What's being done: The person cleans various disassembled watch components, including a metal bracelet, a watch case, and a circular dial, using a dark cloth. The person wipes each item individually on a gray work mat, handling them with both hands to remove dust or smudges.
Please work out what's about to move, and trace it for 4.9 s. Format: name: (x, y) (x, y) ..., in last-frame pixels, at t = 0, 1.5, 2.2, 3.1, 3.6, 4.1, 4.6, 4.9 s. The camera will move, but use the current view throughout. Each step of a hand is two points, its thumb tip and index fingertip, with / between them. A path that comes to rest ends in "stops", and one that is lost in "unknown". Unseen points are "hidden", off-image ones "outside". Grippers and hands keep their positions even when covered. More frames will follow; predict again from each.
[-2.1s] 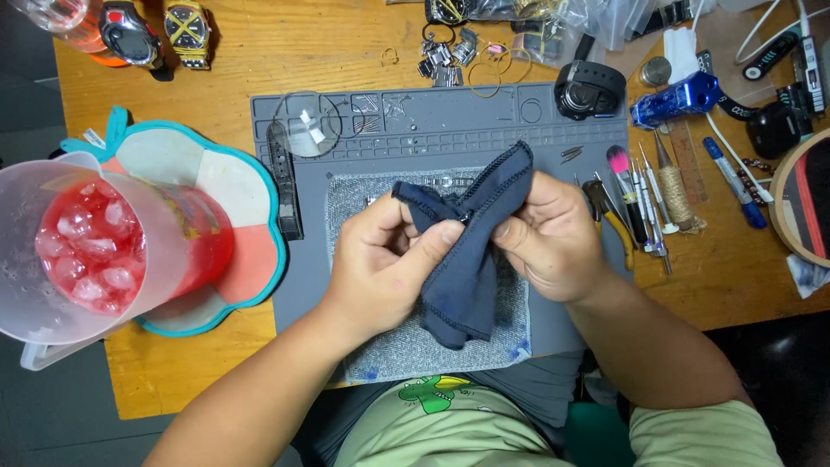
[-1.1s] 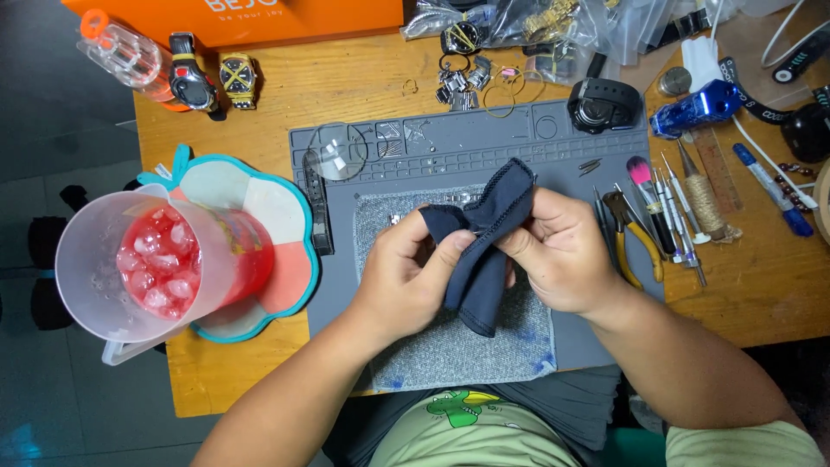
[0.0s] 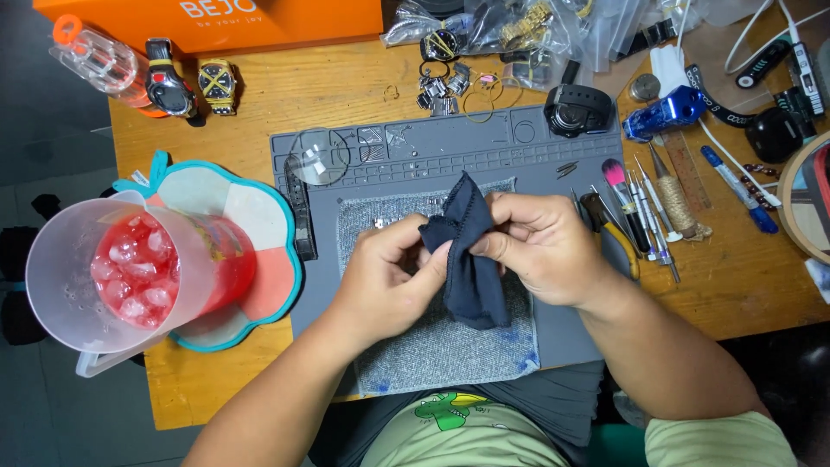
dark navy cleaning cloth: (467, 253) (466, 251) (471, 246) (468, 263) (458, 268) (457, 243) (465, 247) (482, 271)
left hand: (450, 245)/(444, 261) (413, 212)/(436, 234) (441, 238)/(440, 241) (440, 235)/(442, 224) (437, 234)/(452, 217) (426, 228)/(436, 200) (443, 244)/(445, 227) (458, 260)/(454, 248)
right hand: (468, 239)/(469, 243) (477, 235)/(465, 231) (468, 223)/(478, 237) (473, 231)/(460, 230) (460, 261)/(458, 257) (462, 243)/(460, 236) (471, 227)/(454, 226) (468, 216)/(454, 241)

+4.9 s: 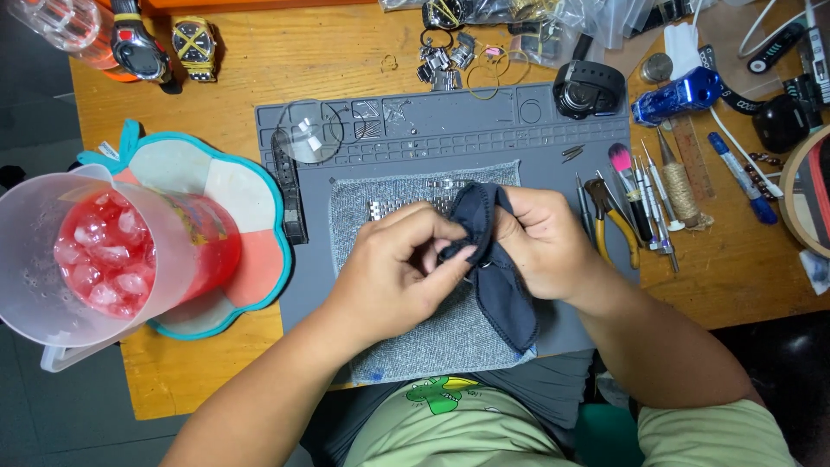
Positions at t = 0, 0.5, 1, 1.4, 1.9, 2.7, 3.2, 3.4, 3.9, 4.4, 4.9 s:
dark navy cleaning cloth: (493, 262) (487, 238) (489, 231) (478, 232) (486, 232) (508, 245) (499, 256) (499, 260) (657, 203) (598, 265) (615, 268)
silver watch case: (462, 212) (467, 209) (468, 199) (473, 199) (482, 199) (471, 206) (465, 218) (466, 227) (410, 209) (429, 301) (428, 297)
left hand: (468, 250)/(464, 237) (445, 226)/(448, 220) (453, 221)/(460, 228) (452, 223)/(447, 224) (452, 238)/(472, 255) (476, 264)/(443, 176) (471, 265)/(455, 183) (473, 270)/(468, 192) (435, 250)/(397, 173) (439, 327)/(408, 291) (414, 286)/(377, 277)
right hand: (479, 203)/(462, 229) (488, 207)/(478, 207) (495, 199)/(481, 208) (479, 220)/(480, 203) (487, 225)/(492, 200) (494, 228)/(475, 209) (490, 238)/(471, 227) (487, 243)/(467, 230) (675, 193)/(716, 148) (610, 255)/(625, 224) (632, 259)/(649, 230)

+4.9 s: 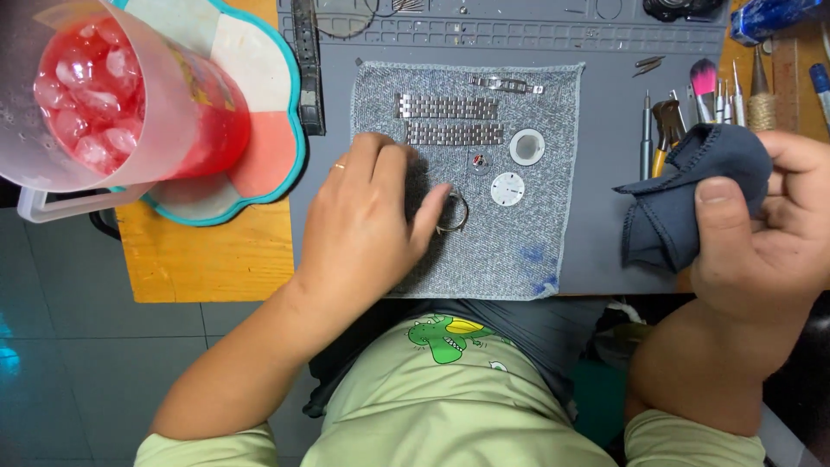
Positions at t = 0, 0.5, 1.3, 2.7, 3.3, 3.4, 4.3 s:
dark navy cleaning cloth: (687, 192) (694, 169) (676, 120) (663, 71) (553, 60) (546, 107) (606, 90)
left hand: (445, 187)/(404, 170) (436, 182)/(412, 162) (442, 183)/(429, 151) (471, 170)/(465, 121) (547, 149)/(598, 56) (563, 163)/(582, 60) (509, 97)/(538, 99)
right hand: (715, 180)/(744, 149) (761, 134)/(715, 112) (772, 104)/(789, 46) (810, 62)/outside (551, 100)/(530, 85) (570, 85)/(564, 50) (675, 43)/(634, 46)

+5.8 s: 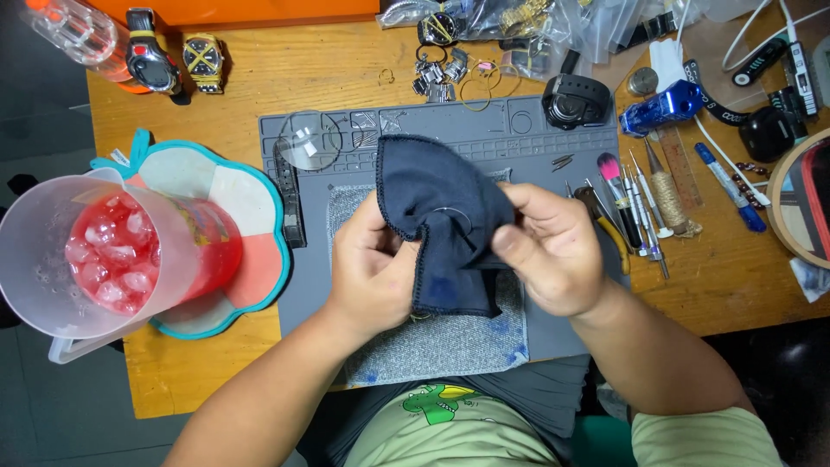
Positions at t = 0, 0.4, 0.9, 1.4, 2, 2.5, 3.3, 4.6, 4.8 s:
dark navy cleaning cloth: (444, 223) (447, 236) (467, 225) (458, 224) (461, 232) (448, 243) (441, 257) (456, 268) (474, 270)
clear round watch crystal: (449, 226) (453, 244) (462, 236) (468, 235) (470, 230) hidden hidden hidden hidden
left hand: (433, 219)/(433, 212) (446, 237)/(449, 243) (446, 243)/(436, 255) (427, 240)/(442, 244) (446, 250)/(454, 247) (469, 257)/(470, 257) (477, 281)/(466, 264) (471, 278)/(473, 242) (474, 285)/(477, 257)
right hand: (498, 225)/(477, 216) (485, 223)/(474, 227) (521, 207)/(488, 198) (540, 198)/(488, 195) (474, 229)/(483, 230) (462, 245)/(482, 252) (441, 277)/(465, 249) (455, 281)/(468, 256) (474, 267)/(472, 242)

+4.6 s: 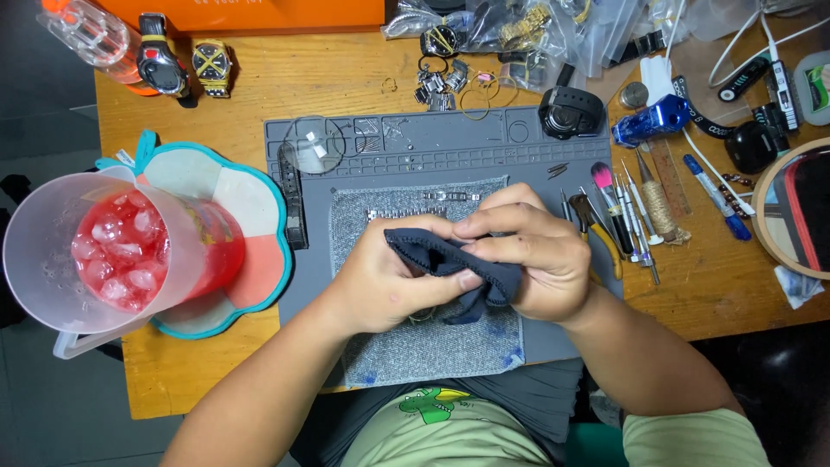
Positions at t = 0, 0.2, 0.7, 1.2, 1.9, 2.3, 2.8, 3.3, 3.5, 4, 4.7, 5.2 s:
dark navy cleaning cloth: (458, 269) (475, 271) (463, 275) (451, 261) (399, 400) (367, 412) (336, 363) (237, 333) stops
clear round watch crystal: hidden hidden hidden hidden hidden hidden (417, 351) (417, 316) (416, 313) (413, 309) stops
left hand: (472, 279)/(474, 245) (475, 286)/(478, 259) (454, 264)/(448, 274) (448, 234)/(447, 290) (391, 378)/(396, 409) (372, 390)/(373, 418) (318, 360)/(331, 408) (166, 415)/(127, 429) (344, 399)/(334, 376) (402, 331)/(388, 307) (402, 328)/(391, 307) (407, 322)/(388, 298)
right hand: (457, 281)/(470, 257) (475, 267)/(474, 244) (480, 251)/(466, 237) (481, 226)/(471, 233) (424, 403)/(439, 390) (398, 385)/(397, 393) (438, 347)/(436, 362) (434, 313)/(437, 329) (433, 311)/(436, 327) (432, 309)/(438, 324) (424, 310)/(434, 317) (422, 314)/(430, 308)

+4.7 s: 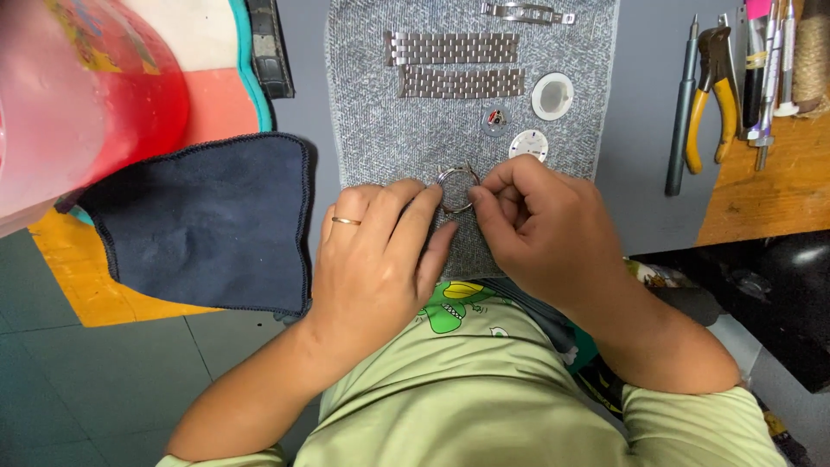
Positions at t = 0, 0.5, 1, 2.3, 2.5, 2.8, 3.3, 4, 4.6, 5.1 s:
silver watch case: (456, 189) (453, 191) (457, 200) (557, 188) (648, 58) outside (657, 64) (604, 2) outside (652, 86)
clear round watch crystal: (456, 191) (454, 190) (458, 199) (554, 196) (640, 78) (630, 18) (617, 17) (600, 15) (608, 9) (647, 95)
left hand: (452, 221)/(436, 191) (455, 212)/(430, 177) (455, 226)/(442, 187) (541, 222)/(548, 137) (620, 94)/(620, 62) (605, 14)/(596, 23) (660, 64)/(639, 70) (572, 11)/outside (599, 16)/(599, 5) (665, 129)/(657, 74)
right hand: (478, 195)/(493, 205) (474, 200)/(485, 191) (477, 207)/(483, 192) (582, 191)/(586, 176) (678, 89)/(691, 67) (670, 23)/outside (660, 63)/(663, 54) (635, 27)/outside (618, 48)/outside (603, 111)/(642, 55)

